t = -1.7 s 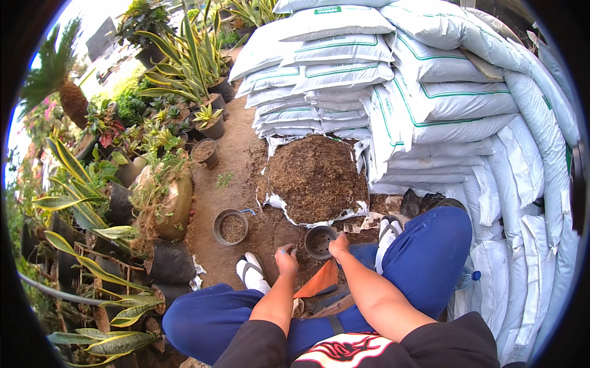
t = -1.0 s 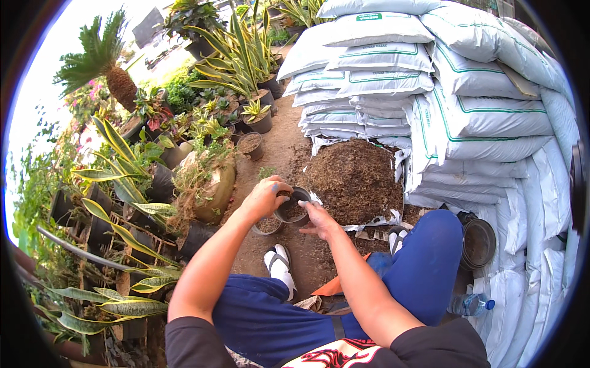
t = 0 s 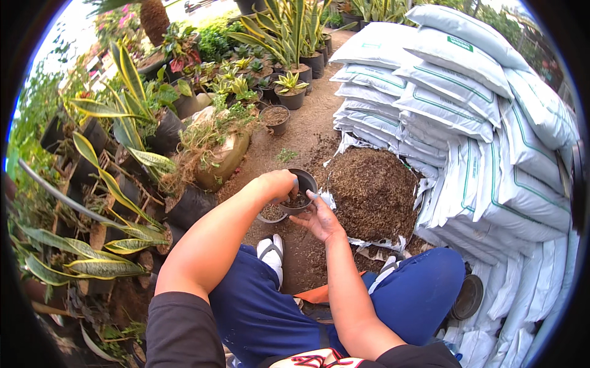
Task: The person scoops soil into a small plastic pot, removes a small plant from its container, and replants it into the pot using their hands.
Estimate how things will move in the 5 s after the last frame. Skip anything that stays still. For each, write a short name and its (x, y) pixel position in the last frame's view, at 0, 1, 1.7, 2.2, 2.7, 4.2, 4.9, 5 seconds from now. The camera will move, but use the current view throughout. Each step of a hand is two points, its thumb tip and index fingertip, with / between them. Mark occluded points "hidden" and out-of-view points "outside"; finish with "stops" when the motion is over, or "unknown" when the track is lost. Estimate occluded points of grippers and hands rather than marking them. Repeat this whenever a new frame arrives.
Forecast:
small black plastic pot: (299, 190) (291, 182) (280, 187) (291, 185) (407, 176) (404, 192) (409, 194) (409, 195)
left hand: (281, 200)/(291, 199) (249, 193)/(260, 189) (237, 196)/(248, 192) (237, 194)/(257, 190) (308, 179)/(315, 174) (384, 192)/(391, 186) (376, 184)/(379, 168) (381, 184)/(383, 172)
right hand: (309, 192)/(300, 193) (293, 185)/(309, 183) (280, 203)/(293, 180) (289, 204)/(301, 182) (398, 180)/(423, 186) (393, 194)/(412, 200) stops

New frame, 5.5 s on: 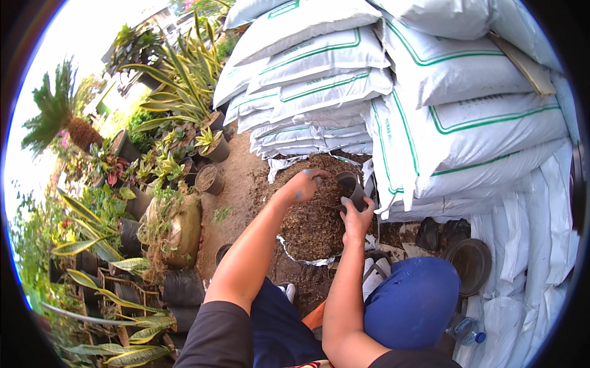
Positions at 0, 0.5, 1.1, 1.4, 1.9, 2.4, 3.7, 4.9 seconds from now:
small black plastic pot: (350, 190) (332, 187) (278, 217) (252, 230) (242, 230) (247, 227) (223, 240) (267, 170)
left hand: (321, 180)/(329, 175) (266, 206)/(273, 198) (218, 245)/(234, 233) (210, 264)/(215, 250) (227, 251)/(231, 237) (225, 246)/(230, 240) (220, 269)/(228, 262) (242, 227)/(253, 221)
right hand: (346, 198)/(366, 195) (344, 192)/(350, 194) (288, 222)/(298, 216) (258, 233)/(271, 227) (247, 233)/(261, 229) (250, 233)/(265, 223) (234, 255)/(228, 236) (279, 182)/(256, 153)

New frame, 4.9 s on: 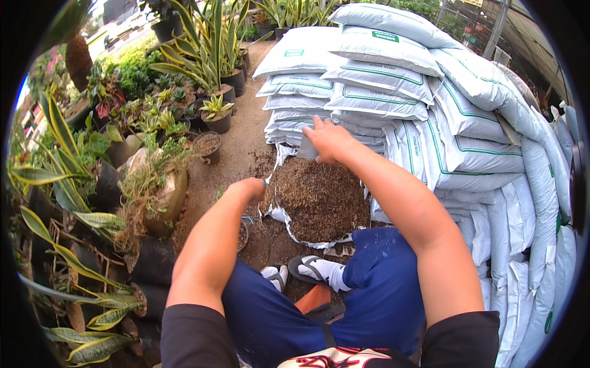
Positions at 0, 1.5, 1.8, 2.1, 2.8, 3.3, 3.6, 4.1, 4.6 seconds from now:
small black plastic pot: (309, 146) (331, 159) (331, 159) (330, 157) (280, 155) (234, 201) (226, 208) (219, 210) (218, 209)
left hand: (244, 201)/(254, 198) (312, 154)/(306, 161) (313, 150)/(314, 156) (309, 143)/(309, 147) (221, 219)/(219, 219) (217, 259)/(217, 251) (212, 259)/(214, 256) (215, 260)/(221, 247) (215, 255)/(218, 246)
right hand: (318, 159)/(302, 128) (333, 158)/(340, 150) (333, 158)/(337, 149) (336, 152)/(337, 147) (292, 145)/(291, 147) (237, 201)/(237, 180) (232, 207)/(230, 184) (232, 216)/(221, 191) (236, 216)/(223, 194)

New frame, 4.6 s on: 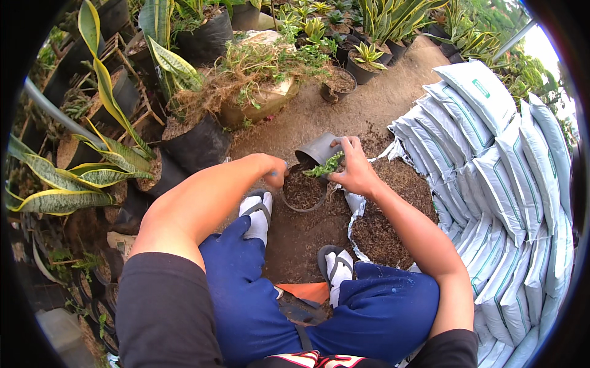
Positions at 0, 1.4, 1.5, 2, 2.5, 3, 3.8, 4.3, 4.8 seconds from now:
small black plastic pot: (319, 153) (366, 141) (402, 149) (472, 224) (439, 236) (434, 231) (412, 239) (416, 234) (421, 240)
left hand: (270, 186)/(277, 179) (296, 158)/(305, 151) (304, 157)/(314, 150) (374, 168)/(381, 165) (407, 232)/(412, 217) (405, 219)/(412, 194) (414, 210)/(402, 193) (423, 213)/(407, 212) (410, 200)/(400, 183)
right hand: (331, 175)/(337, 144) (364, 166)/(383, 137) (394, 172)/(415, 141) (461, 239)/(487, 214) (441, 234)/(458, 220) (436, 229)/(449, 223) (425, 223)/(416, 226) (430, 218)/(417, 221) (433, 224)/(429, 227)

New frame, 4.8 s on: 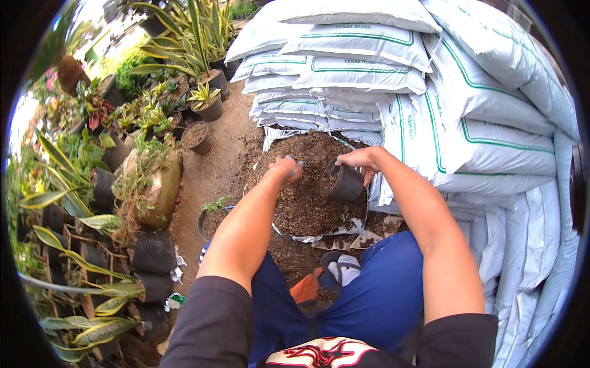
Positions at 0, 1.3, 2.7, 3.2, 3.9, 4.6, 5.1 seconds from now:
small black plastic pot: (347, 182) (335, 144) (217, 172) (223, 190) (214, 194) (206, 196) (205, 196)
left hand: (304, 163)/(291, 158) (299, 152)/(296, 150) (209, 223)/(231, 208) (204, 229)/(209, 221) (185, 229)/(184, 226) (186, 224)/(187, 225) (190, 221)/(191, 225)
right hand: (338, 162)/(349, 164) (350, 125)/(350, 130) (217, 171)/(235, 151) (222, 193)/(230, 168) (212, 202)/(220, 179) (208, 206)/(213, 184) (207, 204)/(212, 183)

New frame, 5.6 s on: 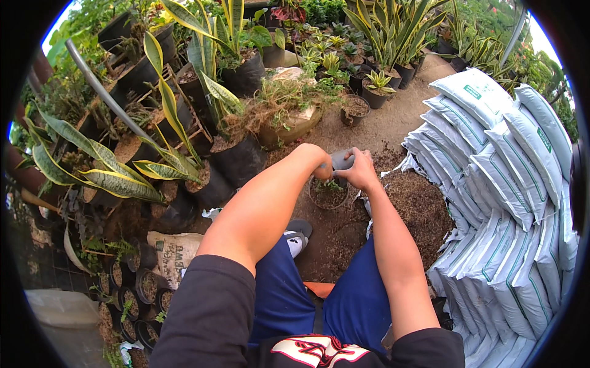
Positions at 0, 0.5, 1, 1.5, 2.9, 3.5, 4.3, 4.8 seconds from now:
small black plastic pot: (342, 163) (340, 162) (343, 168) (343, 163) (356, 168) (353, 167) (379, 170) (382, 171)
left hand: (312, 176)/(322, 178) (318, 175)/(312, 177) (315, 171)/(310, 175) (302, 167)/(300, 171) (287, 215)/(300, 203) (291, 198)/(293, 191) (321, 197)/(322, 197) (325, 201)/(315, 200)
right hand: (334, 174)/(347, 156) (336, 173)/(349, 156) (342, 174)/(355, 157) (345, 173)/(358, 157) (358, 174)/(371, 158) (353, 169)/(368, 153) (379, 172)/(395, 158) (382, 172)/(400, 158)

